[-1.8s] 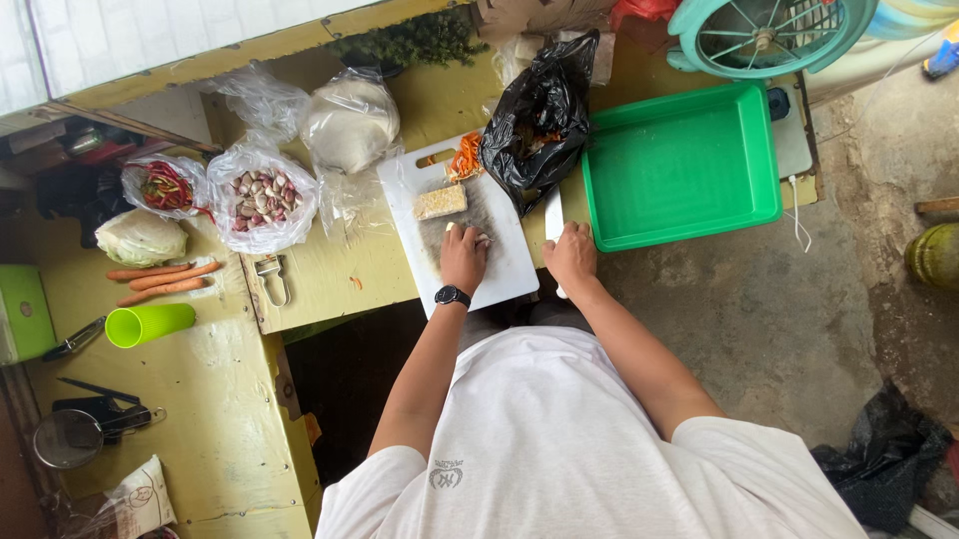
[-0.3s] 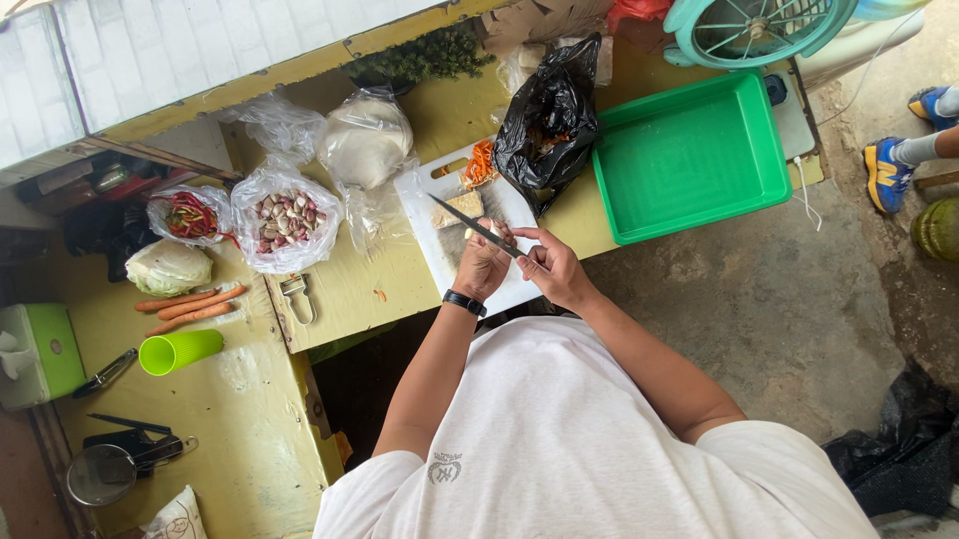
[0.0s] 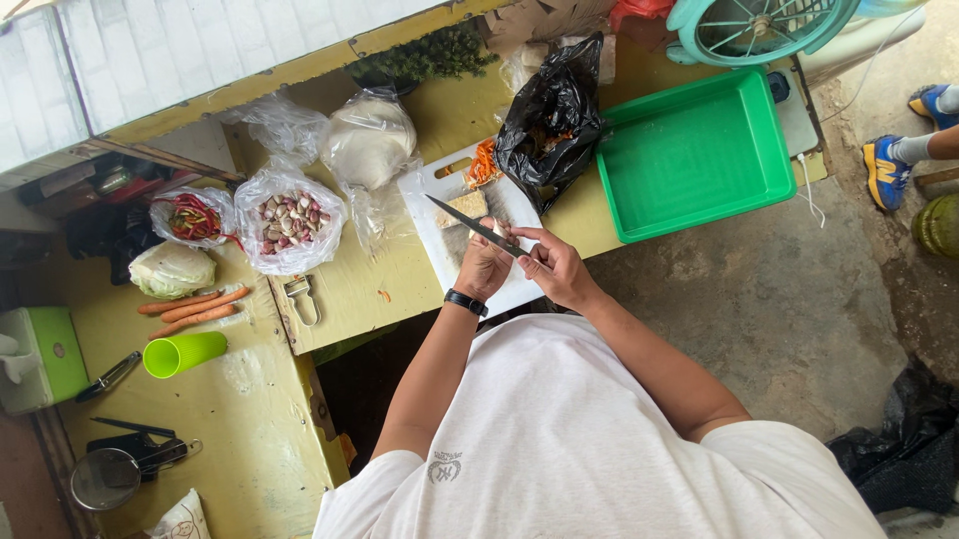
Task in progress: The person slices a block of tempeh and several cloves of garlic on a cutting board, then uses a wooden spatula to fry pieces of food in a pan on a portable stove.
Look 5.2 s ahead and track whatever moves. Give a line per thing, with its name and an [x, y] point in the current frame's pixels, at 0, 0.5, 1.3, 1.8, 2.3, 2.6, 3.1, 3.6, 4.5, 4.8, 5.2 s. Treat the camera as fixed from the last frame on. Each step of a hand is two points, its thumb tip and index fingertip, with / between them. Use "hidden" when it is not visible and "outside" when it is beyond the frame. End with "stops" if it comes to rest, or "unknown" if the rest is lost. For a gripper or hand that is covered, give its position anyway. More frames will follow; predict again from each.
white-handled kitchen knife: [491, 237] [485, 228] [496, 222] [515, 215] [552, 146] [563, 138] [557, 186] [525, 247] [521, 240] [517, 237] [458, 262]
garlic clove: [498, 229] [493, 226] [506, 229] [511, 218] [539, 151] [512, 151] [493, 222] [482, 241] stops
garlic clove: hidden hidden hidden hidden hidden hidden hidden hidden hidden [279, 223] [414, 244]
left hand: [502, 238]/[497, 226] [497, 236]/[491, 220] [504, 232]/[508, 230] [509, 219]/[513, 214] [531, 150]/[535, 145] [508, 149]/[510, 142] [494, 223]/[488, 216] [488, 249]/[476, 241] [319, 229]/[305, 222] [300, 222]/[294, 220] [418, 246]/[413, 237]
right hand: [517, 260]/[513, 233] [511, 256]/[504, 229] [519, 249]/[511, 226] [525, 229]/[516, 210] [565, 158]/[549, 157] [569, 140]/[559, 138] [570, 199]/[557, 196] [534, 257]/[530, 254] [529, 257]/[526, 253] [523, 256]/[521, 250] [470, 280]/[471, 253]

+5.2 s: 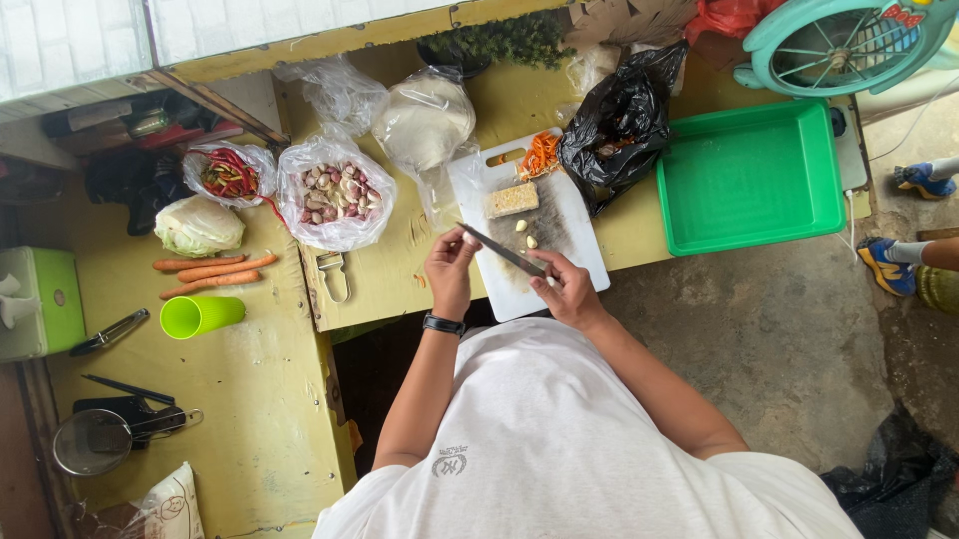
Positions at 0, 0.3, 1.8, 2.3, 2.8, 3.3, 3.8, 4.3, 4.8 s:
white-handled kitchen knife: [518, 260] [501, 261] [546, 248] [531, 248] [540, 251] [553, 243] [620, 164] [645, 138] [650, 122]
garlic clove: [468, 237] [507, 246] [525, 256] [527, 255] [523, 254] [533, 247] [593, 164] [623, 130] [625, 118]
left hand: [471, 239]/[467, 229] [505, 252]/[503, 237] [516, 256]/[520, 250] [516, 253]/[520, 250] [509, 246]/[516, 246] [521, 246]/[528, 244] [583, 167]/[583, 168] [616, 131]/[624, 128] [620, 119]/[624, 115]
right hand: [532, 280]/[531, 253] [518, 281]/[520, 246] [563, 249]/[543, 276] [550, 269]/[530, 253] [553, 266]/[533, 274] [566, 258]/[545, 263] [628, 176]/[606, 175] [655, 147]/[638, 128] [663, 134]/[642, 117]

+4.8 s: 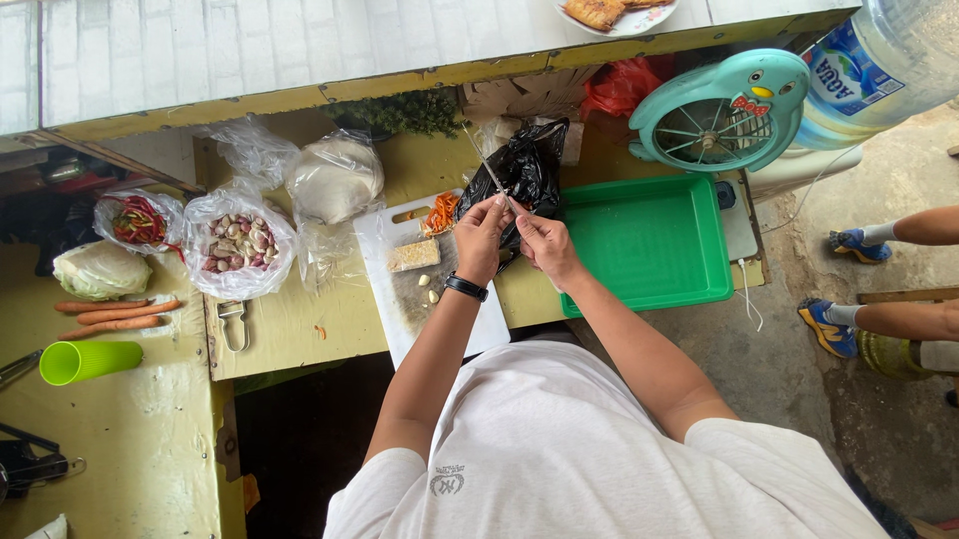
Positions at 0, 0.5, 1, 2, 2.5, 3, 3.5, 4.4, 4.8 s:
garlic clove: [502, 201] [499, 201] [500, 201] [483, 213] [481, 208] [483, 198] [486, 197] [489, 199] [486, 208]
left hand: [496, 202]/[502, 198] [490, 201]/[499, 198] [491, 200]/[501, 198] [479, 211]/[477, 194] [477, 208]/[480, 196] [477, 200]/[483, 187] [484, 199]/[485, 188] [484, 201]/[484, 194] [483, 210]/[483, 203]
right hand: [519, 218]/[507, 202] [526, 209]/[516, 227] [519, 217]/[503, 213] [513, 217]/[495, 215] [504, 216]/[490, 207] [499, 220]/[488, 203] [506, 214]/[493, 203] [509, 220]/[497, 202] [504, 226]/[494, 208]

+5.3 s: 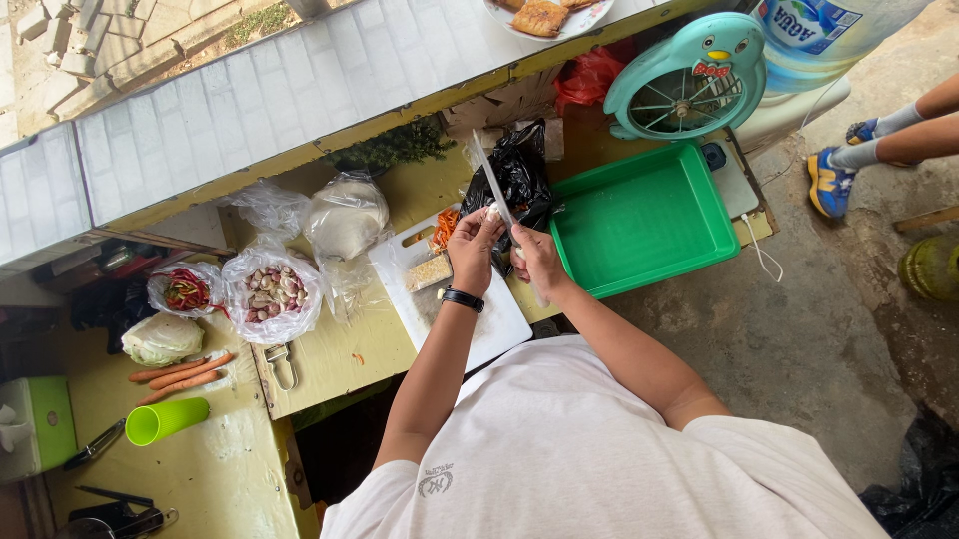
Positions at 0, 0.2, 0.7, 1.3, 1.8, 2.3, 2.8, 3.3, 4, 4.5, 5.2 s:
right hand: [516, 229]/[501, 227] [515, 229]/[500, 213] [511, 226]/[499, 213] [516, 227]/[503, 215] [520, 215]/[518, 237] [520, 221]/[504, 227] [528, 207]/[518, 229] [520, 224]/[512, 207] [509, 230]/[500, 214] [516, 217]/[504, 234] [510, 231]/[503, 212]

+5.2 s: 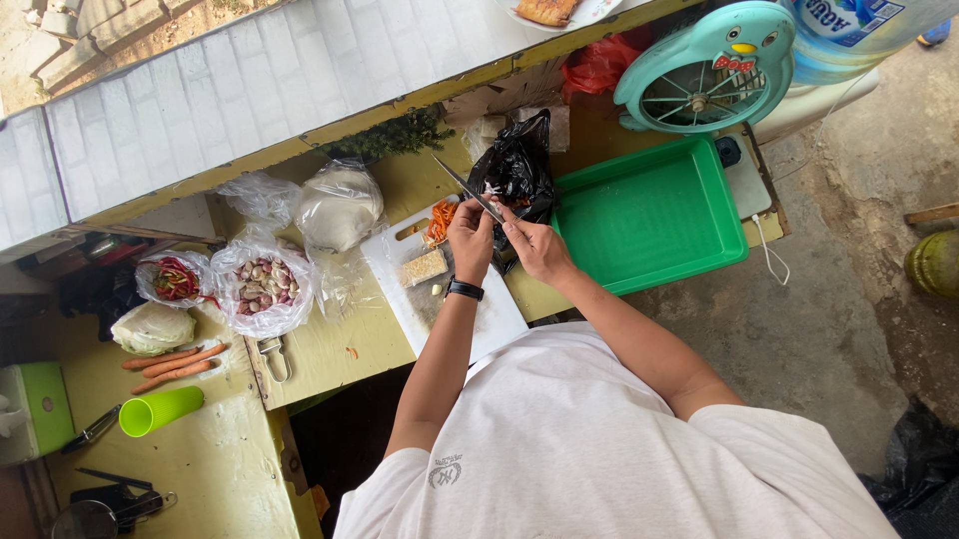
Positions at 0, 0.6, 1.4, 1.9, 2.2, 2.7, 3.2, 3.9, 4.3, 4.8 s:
white-handled kitchen knife: [493, 213] [503, 212] [494, 215] [508, 216] [498, 220] [503, 223] [492, 221] [512, 207] [454, 285] [447, 280]
garlic clove: [487, 205] [490, 209] [486, 209] [490, 208] [489, 211] [481, 215] [487, 220] [433, 266] [430, 309] [419, 304]
left hand: [489, 207]/[488, 200] [489, 210]/[487, 200] [482, 213]/[480, 203] [486, 213]/[484, 203] [489, 216]/[488, 207] [481, 218]/[477, 210] [489, 223]/[486, 215] [434, 266]/[431, 260] [436, 307]/[433, 303] [463, 345]/[432, 307]
right hand: [508, 227]/[501, 206] [512, 219]/[496, 215] [503, 226]/[495, 208] [515, 214]/[502, 218] [508, 226]/[496, 211] [511, 218]/[501, 228] [504, 228]/[492, 216] [520, 206]/[516, 194] [472, 293]/[489, 262] [471, 301]/[486, 264]

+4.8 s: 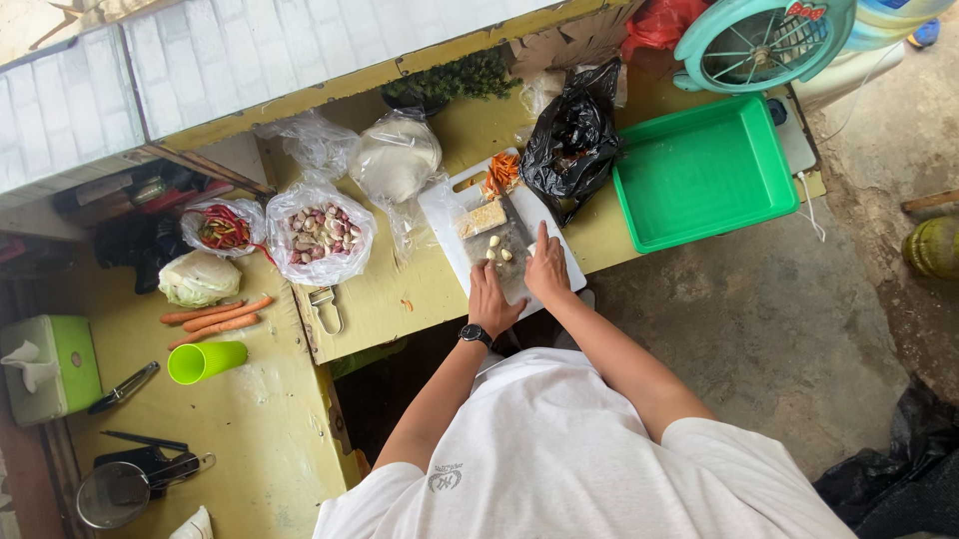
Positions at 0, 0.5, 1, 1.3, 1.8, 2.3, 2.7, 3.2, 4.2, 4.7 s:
left hand: [524, 300]/[495, 259] [515, 311]/[503, 267] [713, 315]/[720, 301] [899, 367]/[902, 347] outside outside outside outside outside outside
right hand: [528, 259]/[547, 221] [536, 263]/[555, 268] [738, 284]/[721, 268] [891, 385]/[906, 361] outside outside outside outside outside outside

